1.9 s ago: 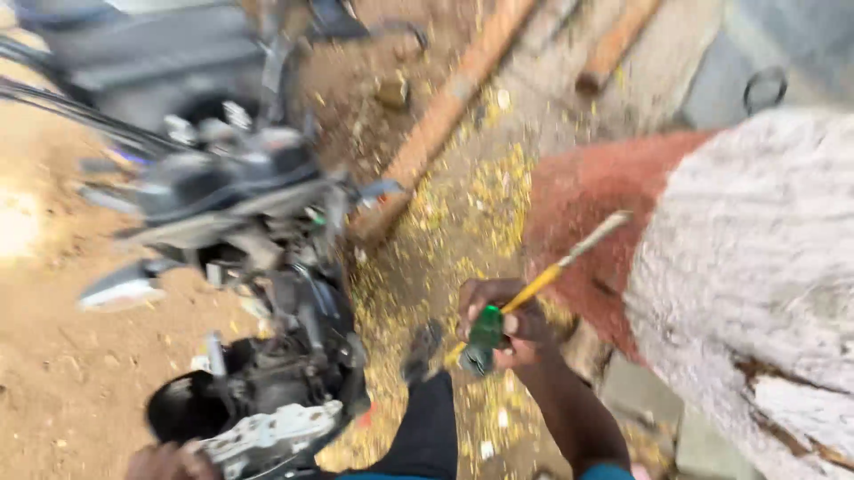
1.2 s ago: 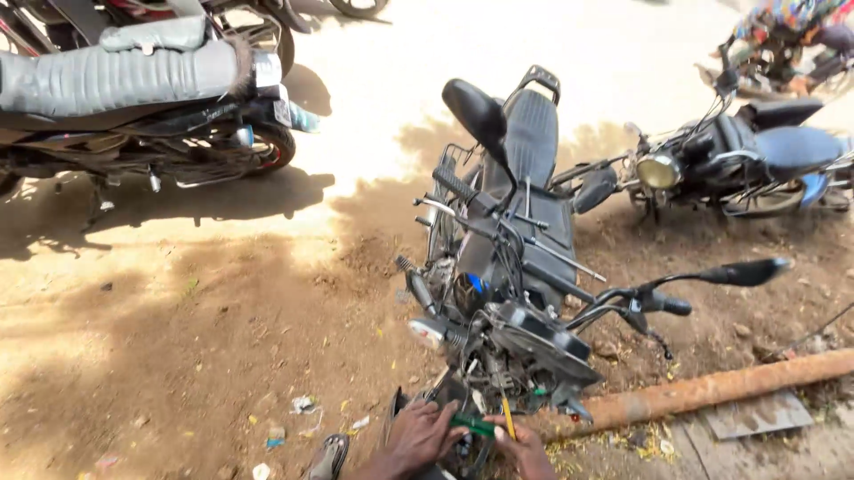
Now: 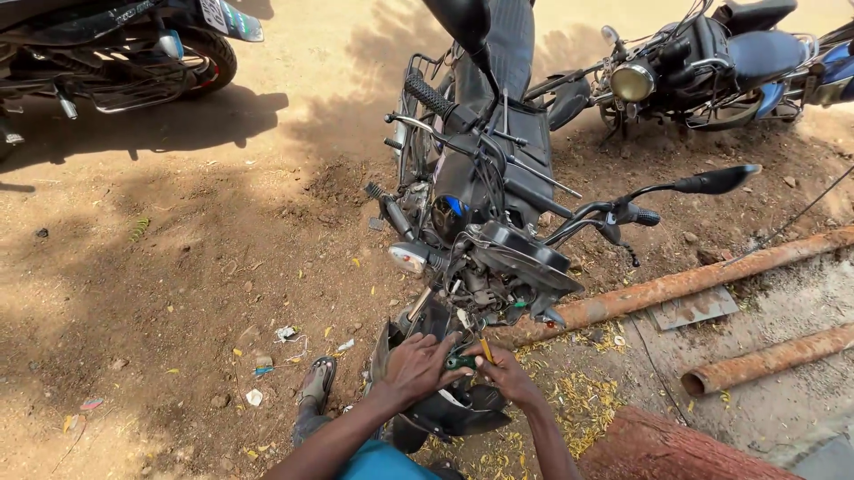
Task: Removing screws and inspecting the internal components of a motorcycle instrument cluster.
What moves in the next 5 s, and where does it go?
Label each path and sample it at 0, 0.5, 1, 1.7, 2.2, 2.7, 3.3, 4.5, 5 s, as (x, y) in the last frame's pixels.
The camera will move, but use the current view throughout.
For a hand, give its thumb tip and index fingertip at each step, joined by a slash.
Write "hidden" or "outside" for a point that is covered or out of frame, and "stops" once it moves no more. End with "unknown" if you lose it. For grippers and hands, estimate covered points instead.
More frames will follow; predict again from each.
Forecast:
green screwdriver handle: (460, 361) (452, 357) (458, 365) (460, 355) (457, 353) (448, 357) (431, 368) (413, 375) (414, 380)
yellow screwdriver shaft: (487, 351) (535, 318) (569, 331) (582, 327) (560, 334) (699, 351) outside (640, 376) (661, 413)
black motorcycle headlight cowl: (444, 387) (443, 391) (443, 396) (446, 370) (444, 372) (441, 377) (435, 390) (427, 396) (427, 400)
left hand: (468, 373)/(452, 326) (460, 364)/(447, 351) (461, 376)/(448, 356) (461, 368)/(447, 347) (459, 366)/(447, 345) (455, 366)/(441, 349) (441, 370)/(428, 363) (431, 369)/(415, 370) (432, 372)/(416, 373)
right hand: (475, 358)/(465, 356) (532, 331)/(517, 328) (565, 339)/(556, 327) (560, 338)/(542, 324) (535, 346)/(529, 329) (685, 355)/(681, 341) outside (606, 418)/(588, 394) (581, 424)/(623, 399)

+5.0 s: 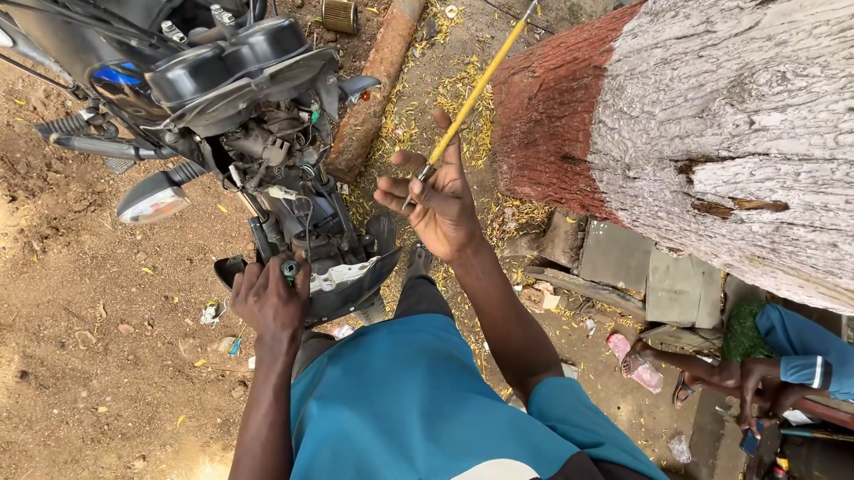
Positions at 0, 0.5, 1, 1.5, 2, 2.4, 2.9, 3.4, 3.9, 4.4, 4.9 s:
green screwdriver handle: (290, 271) (288, 269) (294, 262) (312, 243) (309, 241) (311, 240) (308, 244) (314, 243) (320, 242) (325, 238) (324, 235)
yellow screwdriver shaft: (474, 96) (451, 75) (442, 103) (436, 146) (382, 158) (358, 158) (335, 193) (327, 223) (268, 283) (281, 333) (290, 339)
black motorcycle headlight cowl: (318, 272) (317, 271) (324, 270) (323, 267) (314, 269) (318, 268) (313, 269) (328, 274) (334, 255) (342, 233) (341, 221)
left hand: (297, 250)/(286, 264) (297, 248)/(285, 265) (305, 246)/(291, 260) (326, 246)/(298, 241) (324, 245)/(296, 244) (322, 242)/(296, 241) (322, 240)/(296, 244) (327, 241)/(297, 245) (315, 233)/(302, 240) (319, 238)/(313, 246) (322, 238)/(313, 249)
right hand: (417, 180)/(441, 114) (444, 156)/(423, 132) (394, 181)/(400, 161) (321, 230)/(324, 216) (303, 239)/(297, 227) (295, 230)/(293, 225) (291, 238)/(283, 237) (294, 251)/(289, 243) (344, 202)/(334, 171) (362, 134)/(362, 126) (346, 136)/(347, 131)

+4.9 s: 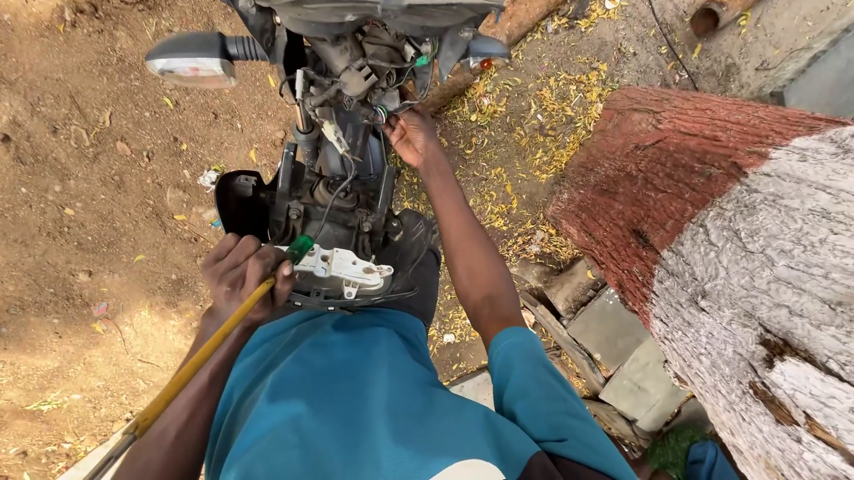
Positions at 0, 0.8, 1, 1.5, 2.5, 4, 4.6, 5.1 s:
green screwdriver handle: (296, 251) (293, 262) (290, 258) (277, 272) (275, 295) (270, 308) (265, 302) (255, 298)
yellow screwdriver shaft: (190, 369) (189, 386) (183, 393) (143, 417) (175, 397) (161, 409) (151, 396) (134, 373)
black motorcycle headlight cowl: (324, 243) (321, 250) (316, 243) (306, 247) (317, 273) (320, 274) (312, 272) (308, 267)
left hand: (291, 256)/(276, 260) (287, 268)/(272, 271) (284, 264)/(270, 266) (263, 278)/(254, 283) (256, 308)/(246, 314) (257, 312)/(247, 317) (245, 306)/(235, 313) (222, 301)/(213, 309)
right hand: (393, 105)/(396, 99) (388, 118)/(397, 89) (381, 120)/(389, 81) (396, 111)/(400, 92) (392, 221)/(386, 222) (397, 217)/(394, 216) (411, 214)/(396, 219) (412, 220)/(394, 224)

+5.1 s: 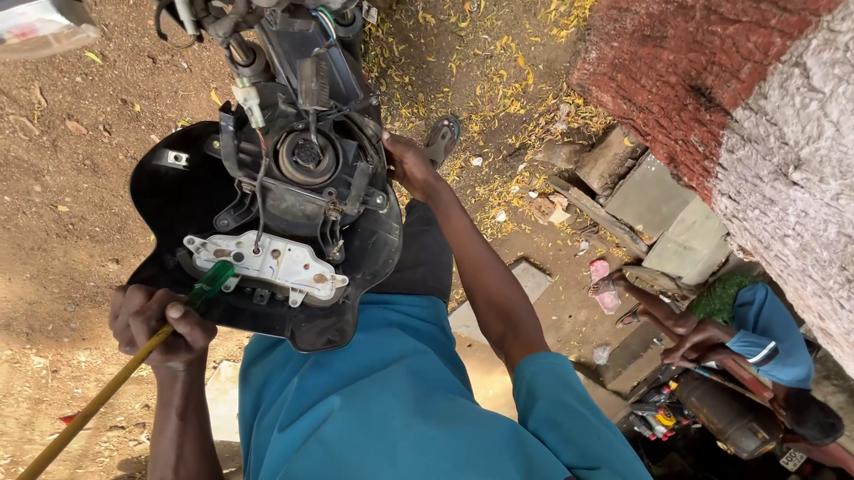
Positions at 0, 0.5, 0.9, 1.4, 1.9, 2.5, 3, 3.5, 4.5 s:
green screwdriver handle: (211, 283) (210, 282) (233, 277) (237, 295) (224, 294) (214, 296) (169, 327) (159, 305) (238, 322)
yellow screwdriver shaft: (96, 403) (95, 403) (88, 398) (75, 412) (62, 416) (43, 391) (27, 284) (56, 270) (79, 226)
black motorcycle headlight cowl: (271, 224) (271, 225) (276, 206) (287, 221) (288, 221) (297, 218) (304, 209) (303, 209) (275, 204)
left hand: (169, 300)/(168, 307) (163, 299)/(168, 308) (187, 284)/(195, 290) (181, 307)/(186, 310) (162, 319)/(171, 313) (132, 314)/(149, 312) (108, 296)/(107, 283) (113, 275)/(110, 270) (204, 273)/(208, 276)
right hand: (386, 130)/(369, 139) (388, 130)/(376, 145) (367, 140)/(380, 125) (373, 143)/(382, 136) (377, 138)/(382, 125) (379, 139)/(376, 122) (386, 133)/(384, 135) (387, 134)/(380, 130) (375, 138)/(384, 124)

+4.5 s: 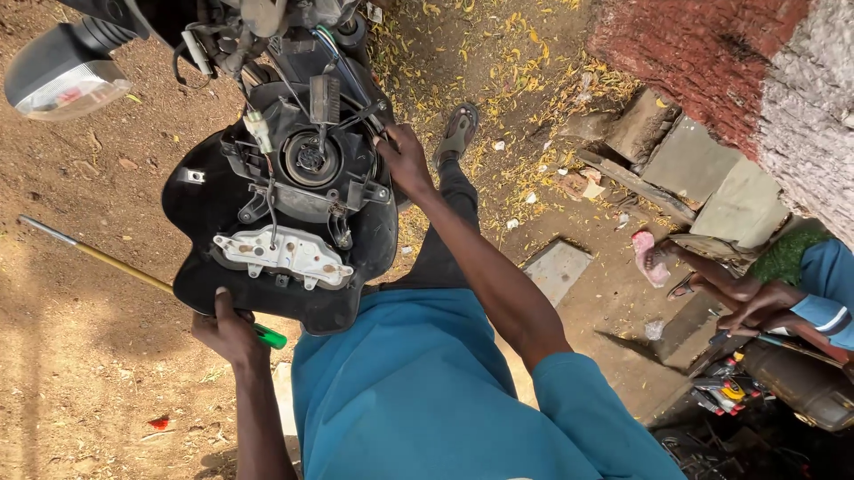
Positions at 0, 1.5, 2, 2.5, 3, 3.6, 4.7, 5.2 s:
yellow screwdriver shaft: (107, 259) (123, 247) (120, 252) (122, 250) (131, 248) stops
right hand: (375, 138)/(383, 122) (358, 11)/outside (359, 6)/outside (347, 22)/(345, 3) (360, 30)/outside (363, 38)/(361, 26) (354, 26)/(348, 6) (377, 27)/(382, 14)

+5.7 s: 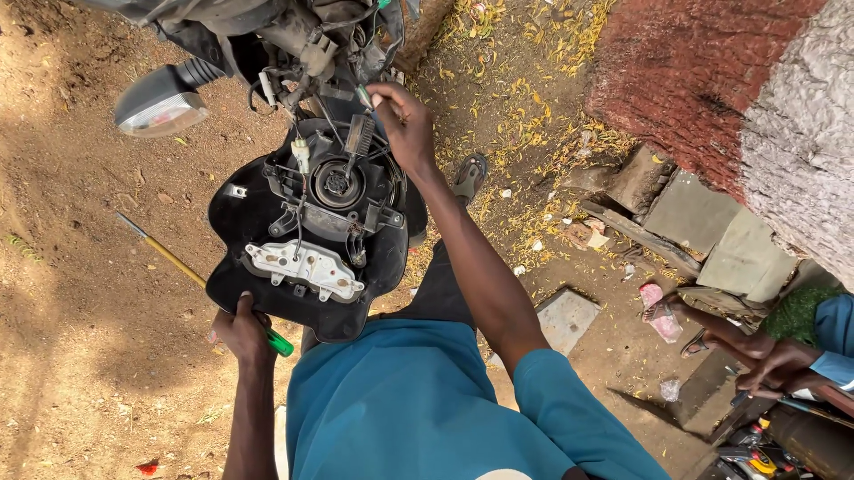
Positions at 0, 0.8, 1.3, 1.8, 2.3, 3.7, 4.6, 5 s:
right hand: (377, 99)/(369, 89) (376, 62)/(374, 55) (383, 49)/(379, 48) (382, 46)/(377, 43) (415, 53)/(388, 52) (377, 61)/(377, 56) (385, 73)/(384, 54) (383, 71)/(381, 55)

